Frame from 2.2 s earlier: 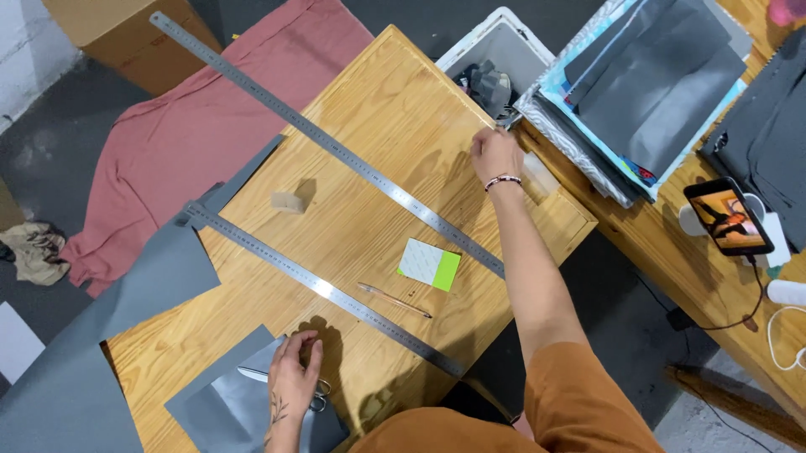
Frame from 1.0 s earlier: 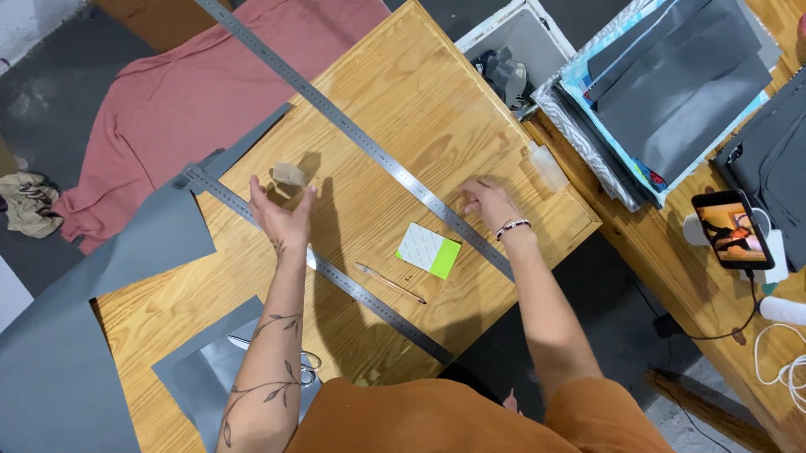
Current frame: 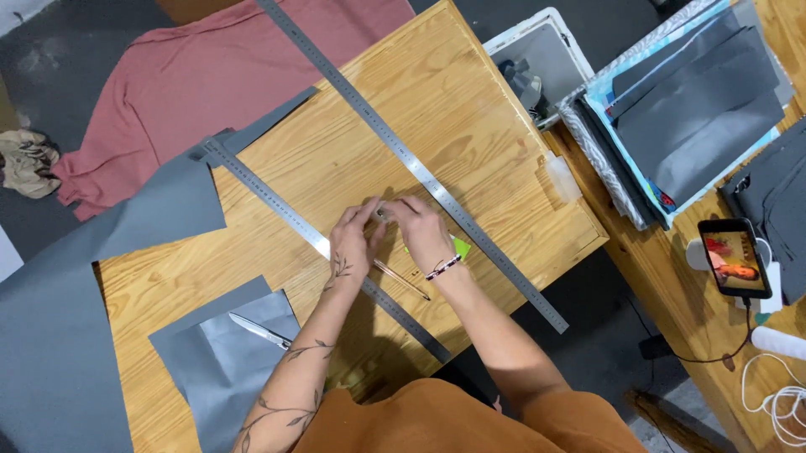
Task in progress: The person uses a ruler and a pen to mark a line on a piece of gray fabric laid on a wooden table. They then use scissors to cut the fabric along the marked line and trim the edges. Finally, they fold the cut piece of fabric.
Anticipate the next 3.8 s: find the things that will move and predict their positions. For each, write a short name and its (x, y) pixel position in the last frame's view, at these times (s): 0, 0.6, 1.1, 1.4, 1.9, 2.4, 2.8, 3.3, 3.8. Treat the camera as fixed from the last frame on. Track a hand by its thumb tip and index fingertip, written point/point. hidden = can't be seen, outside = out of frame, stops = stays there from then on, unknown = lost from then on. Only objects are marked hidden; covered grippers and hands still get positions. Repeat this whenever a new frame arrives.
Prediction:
gray rectangular fabric piece: (229, 362) (229, 362) (226, 396) (234, 401) outside outside (286, 423) (273, 402) (292, 440)
metal scissors: (277, 340) (277, 340) (283, 341) (319, 366) (386, 369) (384, 348) (372, 336) (345, 335) (353, 345)
left hand: (385, 226)/(379, 198) (281, 294)/(270, 277) (240, 395)/(185, 382) (236, 393)/(173, 387) outside outside outside/(303, 421) (296, 435)/(299, 426) outside/(285, 429)
right hand: (386, 217)/(380, 209) (365, 300)/(367, 293) (312, 349)/(312, 342) (339, 383)/(339, 372) (381, 408)/(378, 407) (371, 380)/(370, 377) (381, 362)/(375, 352) (364, 351)/(374, 357) (383, 365)/(379, 372)

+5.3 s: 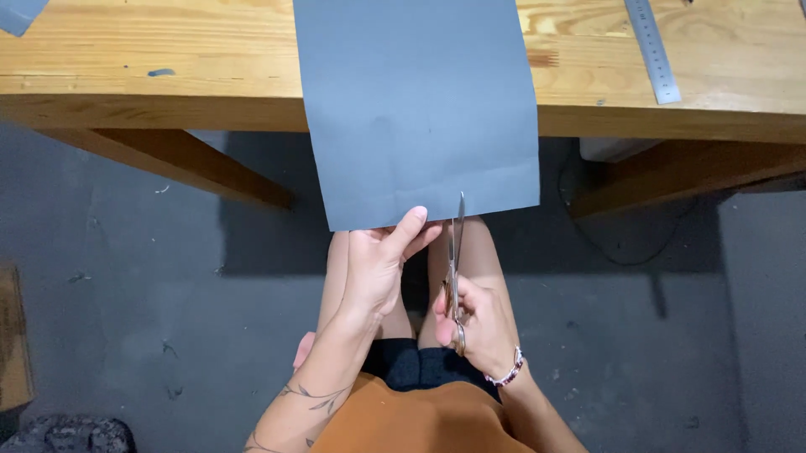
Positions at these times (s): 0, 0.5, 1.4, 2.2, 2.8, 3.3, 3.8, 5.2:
gray rectangular fabric piece: (422, 94) (423, 114) (423, 117) (422, 118) (422, 123) (421, 125) (419, 127) (421, 138)
metal scissors: (455, 277) (452, 273) (449, 273) (448, 272) (448, 275) (447, 271) (444, 269) (450, 256)
left hand: (421, 211)/(419, 193) (432, 222)/(423, 204) (430, 229)/(421, 210) (429, 230)/(420, 212) (429, 234)/(422, 216) (429, 246)/(423, 229) (427, 247)/(418, 227) (428, 273)/(414, 242)
right hand: (436, 329)/(441, 314) (427, 332)/(438, 310) (422, 330)/(435, 310) (417, 315)/(438, 317) (417, 313)/(436, 329) (419, 310)/(437, 327) (413, 304)/(434, 326) (420, 293)/(440, 310)

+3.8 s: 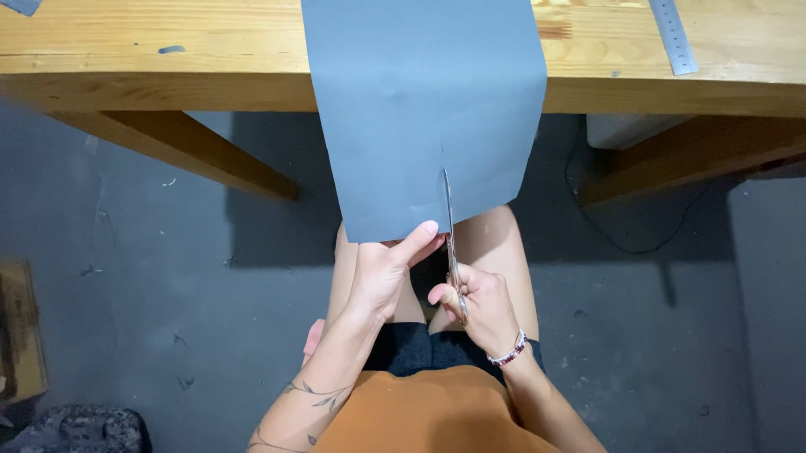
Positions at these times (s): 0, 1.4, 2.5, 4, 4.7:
gray rectangular fabric piece: (427, 104) (429, 116) (432, 105) (430, 121) (433, 134)
metal scissors: (453, 249) (459, 237) (451, 224) (452, 236) (455, 233)
left hand: (437, 226)/(427, 207) (438, 252)/(422, 223) (413, 179)/(383, 153) (416, 211)/(391, 188) (414, 245)/(395, 213)
right hand: (423, 284)/(445, 306) (429, 273)/(450, 290) (427, 269)/(450, 271) (421, 273)/(444, 289) (426, 280)/(447, 282)

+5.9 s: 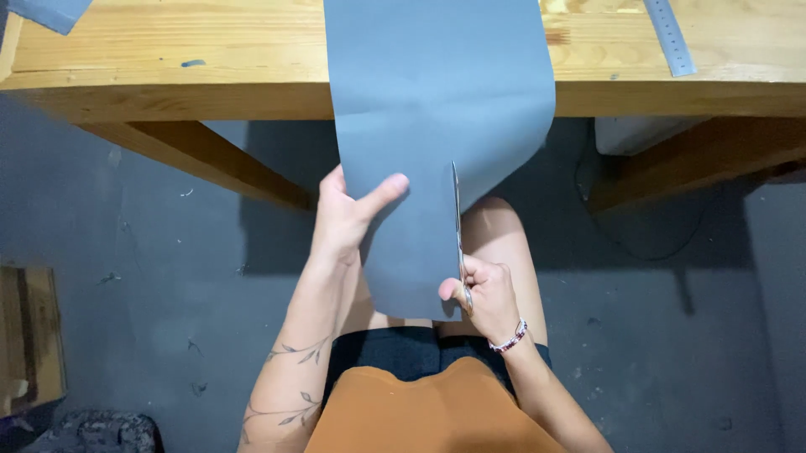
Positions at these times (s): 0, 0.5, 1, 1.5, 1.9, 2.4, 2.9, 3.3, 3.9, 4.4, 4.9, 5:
gray rectangular fabric piece: (432, 141) (447, 153) (445, 150) (443, 151) (451, 152) (459, 161) (456, 161) (451, 160) (463, 160) stops
metal scissors: (460, 242) (466, 241) (466, 244) (465, 244) (470, 238) (476, 229) stops
left hand: (412, 179)/(388, 166) (435, 221)/(405, 216) (430, 223)/(404, 215) (432, 221)/(408, 213) (437, 231)/(409, 225) (449, 238)/(413, 209) (450, 244)/(406, 203) (454, 242)/(408, 201) (447, 158)/(421, 155) (444, 189)/(423, 180) stops
right hand: (427, 288)/(452, 297) (441, 294)/(452, 288) (436, 284)/(457, 294) (434, 278)/(454, 295) (443, 284)/(453, 285) (450, 280)/(459, 279) (441, 270)/(463, 285) (444, 265)/(464, 284) (454, 275)/(475, 289) (459, 283)/(472, 283) (452, 275)/(471, 287) (450, 272)/(471, 286)

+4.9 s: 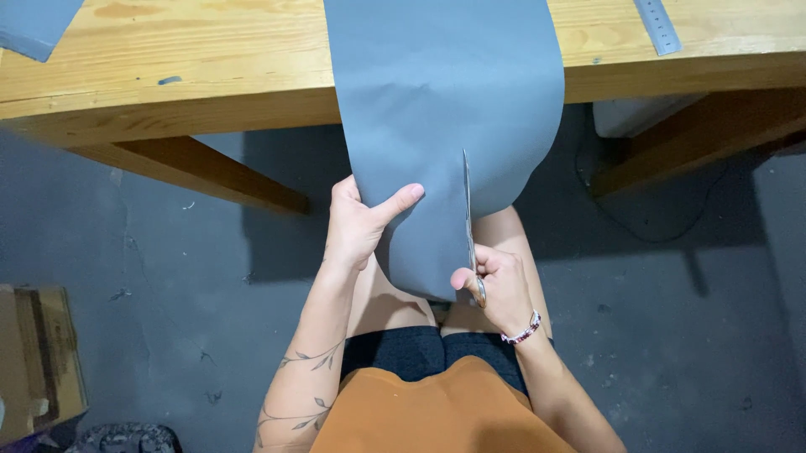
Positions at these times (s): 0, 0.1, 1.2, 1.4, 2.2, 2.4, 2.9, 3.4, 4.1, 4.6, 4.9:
gray rectangular fabric piece: (446, 154) (443, 156) (449, 160) (446, 161) (437, 161) (442, 164) (450, 177) (446, 179) (433, 188) (442, 195) (440, 196)
left hand: (429, 189)/(408, 182) (427, 189)/(408, 180) (431, 208)/(410, 204) (428, 209)/(407, 206) (427, 211)/(406, 209) (427, 219)/(405, 217) (437, 234)/(410, 216) (439, 237)/(414, 220) (415, 151)/(387, 159) (430, 178)/(404, 190) (426, 179)/(401, 187)
right hand: (447, 274)/(468, 284) (444, 271)/(468, 284) (455, 272)/(467, 272) (455, 270)/(464, 271) (436, 259)/(457, 279) (444, 261)/(465, 275) (453, 267)/(474, 275) (444, 260)/(473, 280) (443, 276)/(471, 287) (451, 280)/(467, 278) (448, 274)/(473, 281)

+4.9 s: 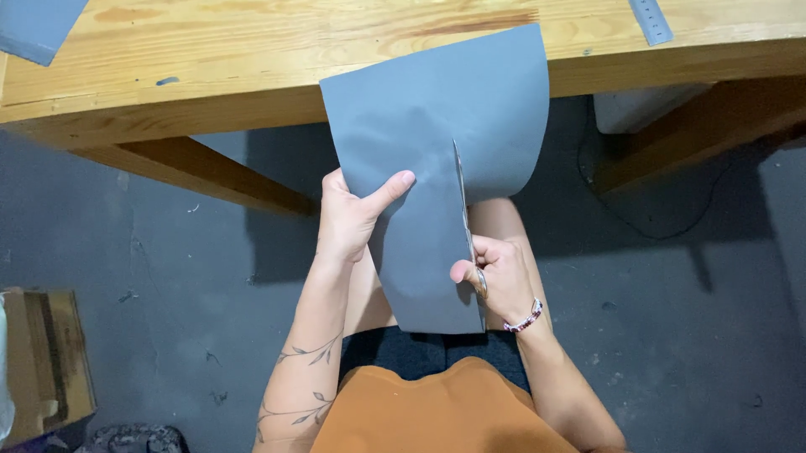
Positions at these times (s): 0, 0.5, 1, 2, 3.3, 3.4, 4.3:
gray rectangular fabric piece: (436, 189) (435, 187) (437, 202) (436, 203) (404, 248) (401, 255) (406, 239)
metal scissors: (467, 223) (466, 221) (467, 213) (466, 218) (449, 249) (443, 256) (446, 259)
left hand: (421, 172)/(397, 181) (421, 171)/(398, 179) (427, 190)/(404, 195) (422, 194)/(403, 200) (386, 200)/(442, 143) (385, 210)/(442, 173) (379, 216)/(435, 152)
right hand: (447, 269)/(472, 276) (443, 262)/(471, 278) (446, 260)/(467, 266) (440, 263)/(469, 276) (455, 314)/(476, 296) (454, 322)/(474, 300) (453, 319)/(484, 293)

